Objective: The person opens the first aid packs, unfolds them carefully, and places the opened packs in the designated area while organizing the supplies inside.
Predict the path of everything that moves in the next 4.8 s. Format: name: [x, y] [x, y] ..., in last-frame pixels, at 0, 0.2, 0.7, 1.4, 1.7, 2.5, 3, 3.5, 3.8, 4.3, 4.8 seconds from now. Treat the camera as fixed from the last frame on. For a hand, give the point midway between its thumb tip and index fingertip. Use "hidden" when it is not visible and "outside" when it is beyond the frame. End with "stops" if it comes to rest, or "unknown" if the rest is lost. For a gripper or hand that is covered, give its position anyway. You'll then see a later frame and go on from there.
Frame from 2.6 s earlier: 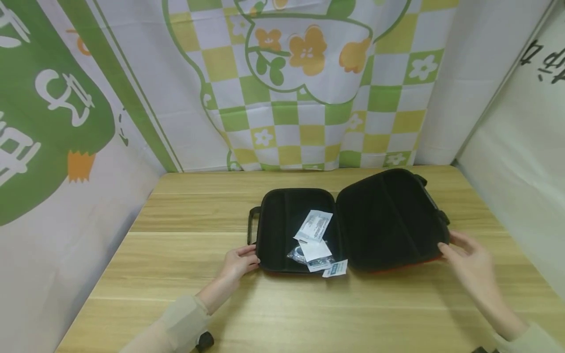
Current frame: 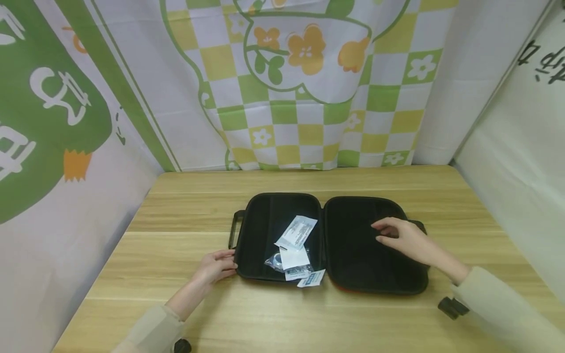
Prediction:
teal and white packet: [296, 232] [296, 232] [296, 232] [296, 232] [298, 232] [297, 233] [291, 230] [288, 218] [293, 207] [311, 197] [340, 190]
right hand: [377, 231] [362, 227] [331, 223] [311, 229] [306, 233] [305, 235] [303, 229] [302, 216] [306, 206] [322, 197] [348, 189]

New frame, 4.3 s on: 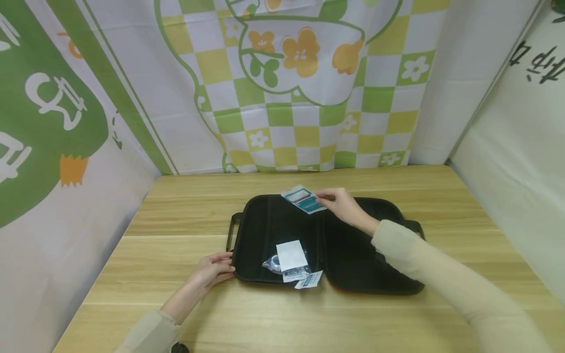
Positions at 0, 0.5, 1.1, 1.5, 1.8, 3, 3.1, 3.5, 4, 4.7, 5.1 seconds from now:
teal and white packet: [304, 199] [332, 191] [367, 195] [388, 202] [395, 209] [387, 220] [384, 220] [376, 221] [366, 223] [360, 223] [357, 224]
right hand: [318, 198] [345, 190] [380, 193] [401, 199] [407, 206] [398, 218] [396, 218] [389, 220] [381, 222] [377, 222] [375, 222]

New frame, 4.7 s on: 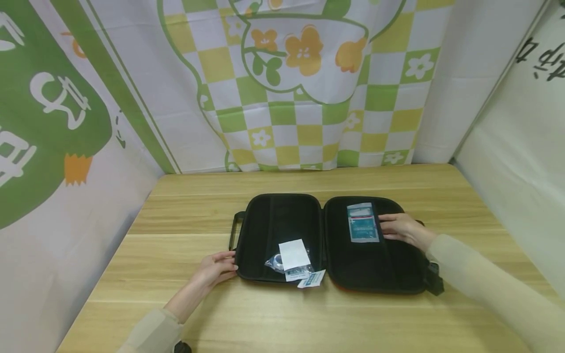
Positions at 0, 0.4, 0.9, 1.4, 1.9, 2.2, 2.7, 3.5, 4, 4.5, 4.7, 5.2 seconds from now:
white bandage packet: [294, 254] [294, 254] [294, 254] [294, 254] [294, 254] [294, 254] [294, 254] [294, 254] [294, 254] [294, 254] [292, 249] [291, 242]
right hand: [380, 221] [379, 221] [381, 221] [378, 214] [358, 218] [343, 225] [322, 240] [308, 256] [305, 260] [306, 259] [305, 254] [304, 237]

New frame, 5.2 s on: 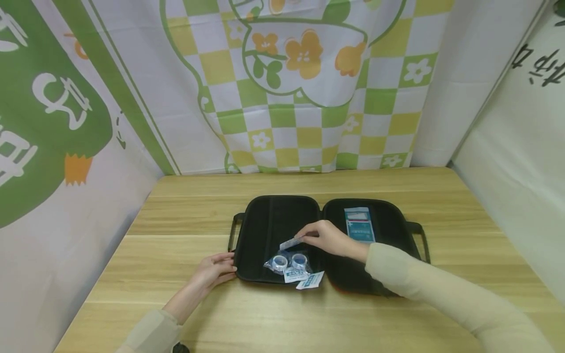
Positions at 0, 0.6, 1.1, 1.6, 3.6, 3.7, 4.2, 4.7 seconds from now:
white bandage packet: [290, 243] [296, 230] [309, 227] [328, 232] [408, 252] [407, 254] [403, 259] [397, 261]
right hand: [303, 238] [307, 222] [318, 215] [336, 217] [414, 236] [413, 238] [409, 244] [405, 246]

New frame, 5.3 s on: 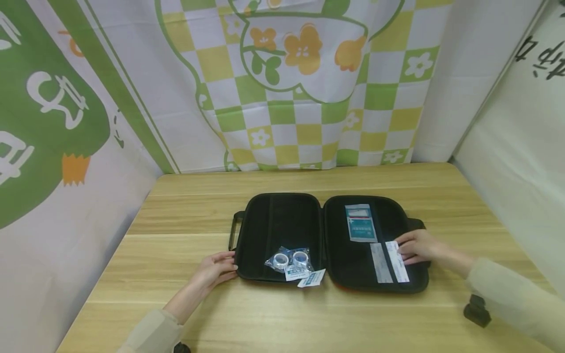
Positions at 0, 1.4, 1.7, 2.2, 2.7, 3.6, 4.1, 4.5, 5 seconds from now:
white bandage packet: [389, 262] [370, 265] stops
left hand: [241, 258] [241, 258] [241, 258] [241, 258] [241, 258] [241, 258] [241, 258] [234, 249] [250, 241]
right hand: [399, 248] [383, 250] [386, 248] [391, 240] [408, 238] [419, 241] stops

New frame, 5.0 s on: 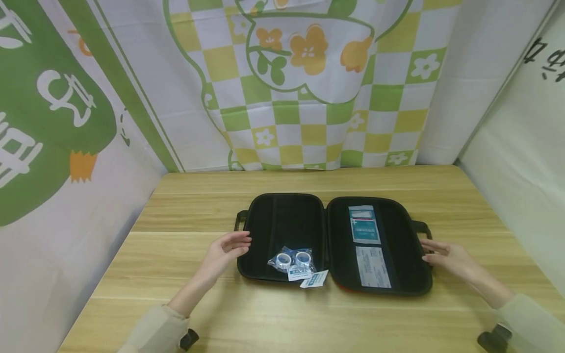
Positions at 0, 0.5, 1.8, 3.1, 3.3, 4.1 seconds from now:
small alcohol wipe sachet: [314, 279] [314, 279] [315, 279] [313, 266] [312, 263] [284, 239]
left hand: [254, 240] [286, 254] [323, 281] [312, 257] [309, 255] [280, 232]

